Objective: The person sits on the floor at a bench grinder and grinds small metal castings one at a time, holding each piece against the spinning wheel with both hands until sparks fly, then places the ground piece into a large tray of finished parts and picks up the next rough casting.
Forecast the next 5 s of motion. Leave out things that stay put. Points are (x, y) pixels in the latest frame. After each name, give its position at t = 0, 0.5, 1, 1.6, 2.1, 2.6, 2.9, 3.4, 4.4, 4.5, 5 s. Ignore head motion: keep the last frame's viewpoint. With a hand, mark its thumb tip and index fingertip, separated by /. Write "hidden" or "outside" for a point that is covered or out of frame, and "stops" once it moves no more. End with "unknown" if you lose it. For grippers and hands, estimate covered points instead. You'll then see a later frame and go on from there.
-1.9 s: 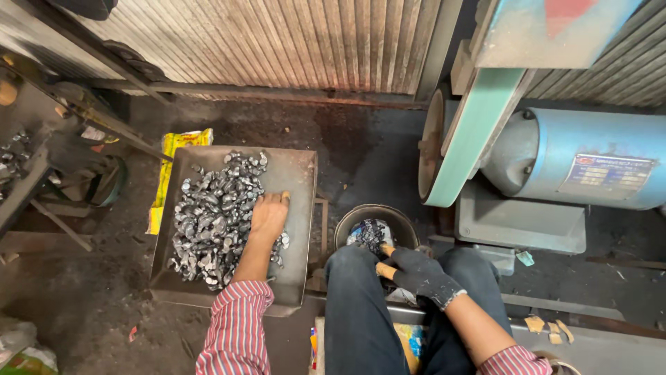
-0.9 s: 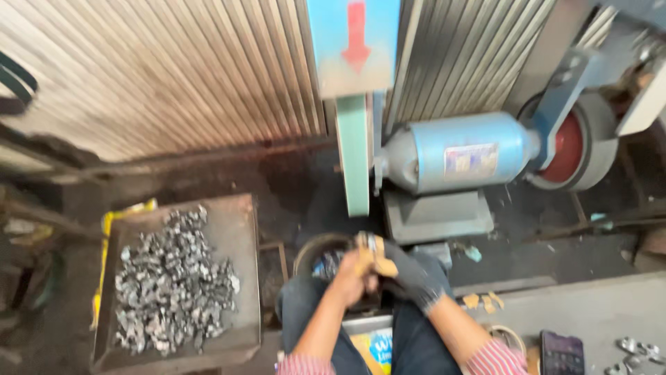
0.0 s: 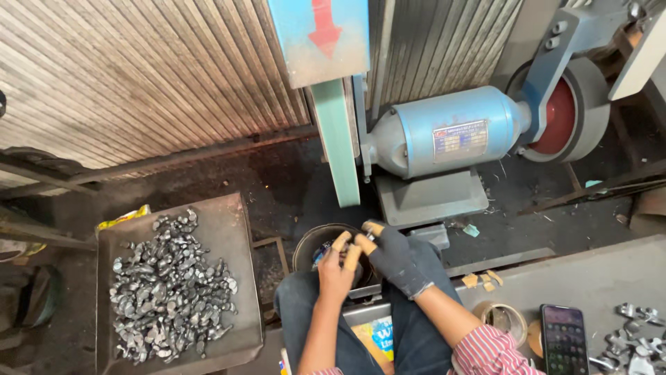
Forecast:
small metal casting: (354, 237) (334, 217) (349, 217) (359, 219) (344, 216) hidden hidden hidden hidden hidden hidden
small metal casting: hidden hidden hidden hidden hidden hidden hidden (368, 264) (356, 238) (362, 246) (325, 218)
left hand: (362, 250)/(355, 237) (323, 216)/(325, 212) (365, 231)/(361, 228) (361, 232)/(359, 224) (332, 204)/(335, 201) (250, 242)/(240, 242) (250, 246)/(238, 238) (375, 271)/(383, 274) (362, 252)/(355, 239) (366, 251)/(355, 234) (332, 224)/(332, 218)
right hand: (357, 243)/(358, 233) (326, 242)/(325, 222) (353, 219)/(355, 216) (353, 223)/(354, 221) (337, 218)/(330, 213) (335, 256)/(340, 238) (323, 272)/(325, 263) (372, 257)/(357, 262) (358, 243)/(357, 233) (362, 233)/(354, 238) (332, 242)/(327, 221)

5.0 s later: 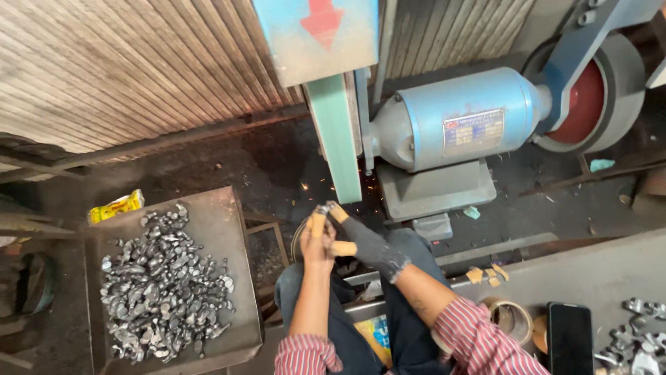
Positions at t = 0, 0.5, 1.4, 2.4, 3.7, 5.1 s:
small metal casting: (324, 209) (349, 209) (345, 208) hidden hidden hidden
small metal casting: hidden hidden hidden hidden (370, 262) (343, 209)
left hand: (331, 215)/(331, 208) (366, 218)/(366, 216) (339, 210)/(337, 201) (245, 241)/(239, 231) (376, 266)/(386, 267) (338, 213)/(336, 203)
right hand: (331, 237)/(325, 212) (353, 212)/(350, 214) (346, 214)/(337, 208) (328, 274)/(327, 251) (375, 257)/(360, 260) (344, 223)/(331, 216)

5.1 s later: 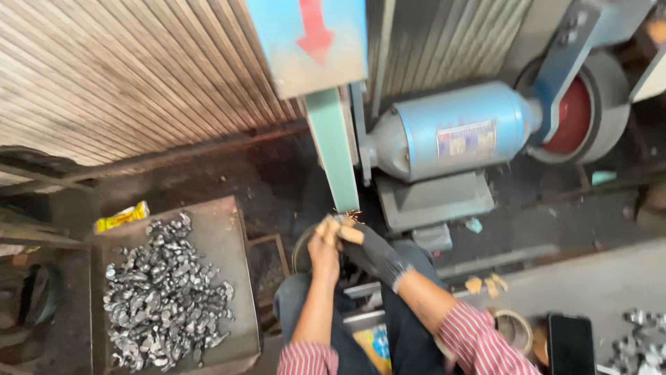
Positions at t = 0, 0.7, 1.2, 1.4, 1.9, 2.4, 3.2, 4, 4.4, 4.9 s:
small metal casting: (342, 220) (350, 223) (360, 221) (355, 227) (338, 222) hidden hidden hidden hidden hidden
small metal casting: hidden hidden hidden hidden hidden hidden (364, 233) (349, 258) (342, 220) (355, 243)
left hand: (337, 224)/(336, 215) (366, 232)/(364, 228) (362, 229)/(357, 227) (357, 237)/(360, 228) (329, 207)/(328, 200) (237, 275)/(227, 269) (364, 244)/(371, 249) (356, 259)/(354, 253) (343, 225)/(340, 214) (363, 253)/(359, 249)
right hand: (342, 233)/(330, 227) (355, 223)/(354, 219) (350, 226)/(361, 218) (354, 227)/(349, 234) (331, 231)/(323, 216) (327, 274)/(331, 251) (355, 249)/(344, 240) (356, 258)/(359, 234) (345, 226)/(335, 225) (356, 248)/(355, 243)

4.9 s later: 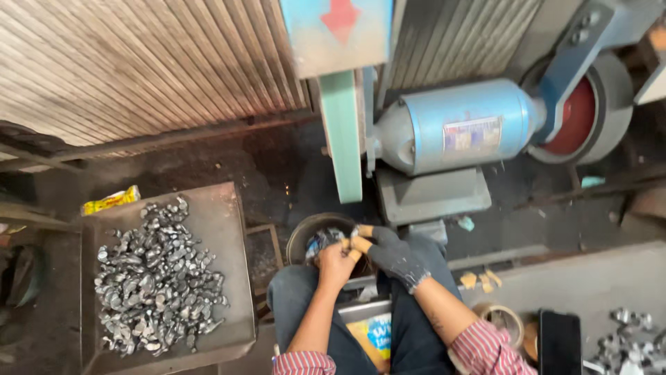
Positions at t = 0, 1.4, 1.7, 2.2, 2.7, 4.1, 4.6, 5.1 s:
small metal casting: (353, 234) (339, 212) hidden hidden hidden hidden hidden hidden
left hand: (360, 244)/(356, 240) (329, 199)/(328, 192) (321, 219)/(306, 207) (310, 323)/(293, 306) (307, 330)/(290, 313) (304, 327)/(291, 311) (245, 253)/(219, 244) (282, 218)/(257, 217)
right hand: (354, 239)/(353, 235) (331, 228)/(323, 211) (337, 238)/(339, 226) (363, 285)/(358, 268) (352, 285)/(353, 265) (341, 293)/(338, 270) (343, 308)/(338, 283) (358, 304)/(350, 285)

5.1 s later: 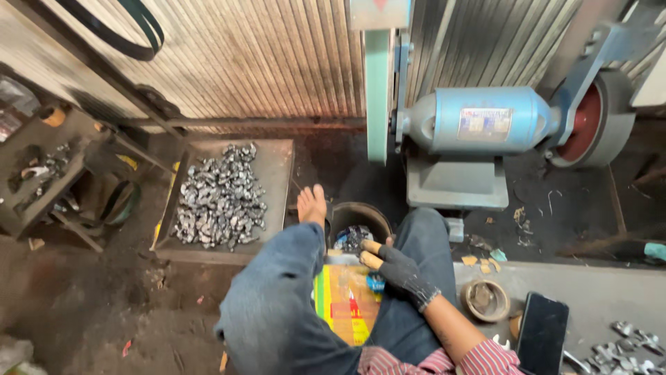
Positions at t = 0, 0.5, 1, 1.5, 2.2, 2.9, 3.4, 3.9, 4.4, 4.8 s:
left hand: (323, 173)/(305, 174) (286, 222)/(281, 214) (303, 231)/(297, 224) (308, 234)/(299, 230) (310, 235)/(294, 222) (308, 231)/(289, 219) (312, 231)/(286, 216) (319, 229)/(297, 216) (323, 235)/(309, 201) (313, 247)/(291, 225)
right hand: (366, 259)/(365, 248) (327, 234)/(340, 206) (318, 230)/(332, 219) (313, 223)/(321, 210) (316, 229)/(330, 219) (316, 228)/(330, 215) (317, 228)/(325, 215) (317, 227)/(330, 216) (330, 257)/(328, 241) (327, 237)/(323, 222)

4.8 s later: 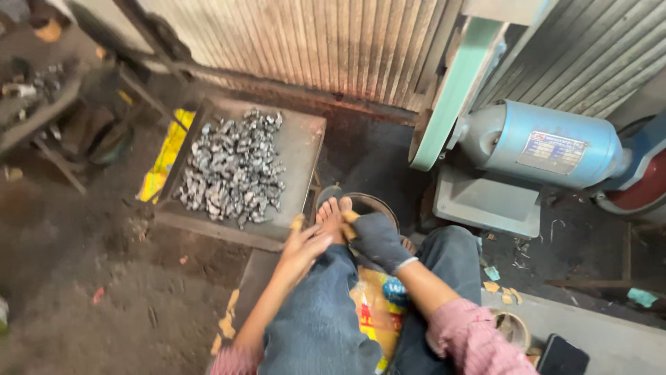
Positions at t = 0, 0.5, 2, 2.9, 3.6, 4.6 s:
left hand: (330, 240)/(308, 210) (319, 215)/(320, 211) (328, 219)/(318, 186) (325, 219)/(320, 190) (326, 345)/(315, 315) (316, 220)/(315, 210)
right hand: (348, 232)/(345, 215) (329, 219)/(323, 195) (338, 220)/(331, 198) (338, 221)/(331, 199) (340, 221)/(336, 200) (336, 226)/(330, 204)

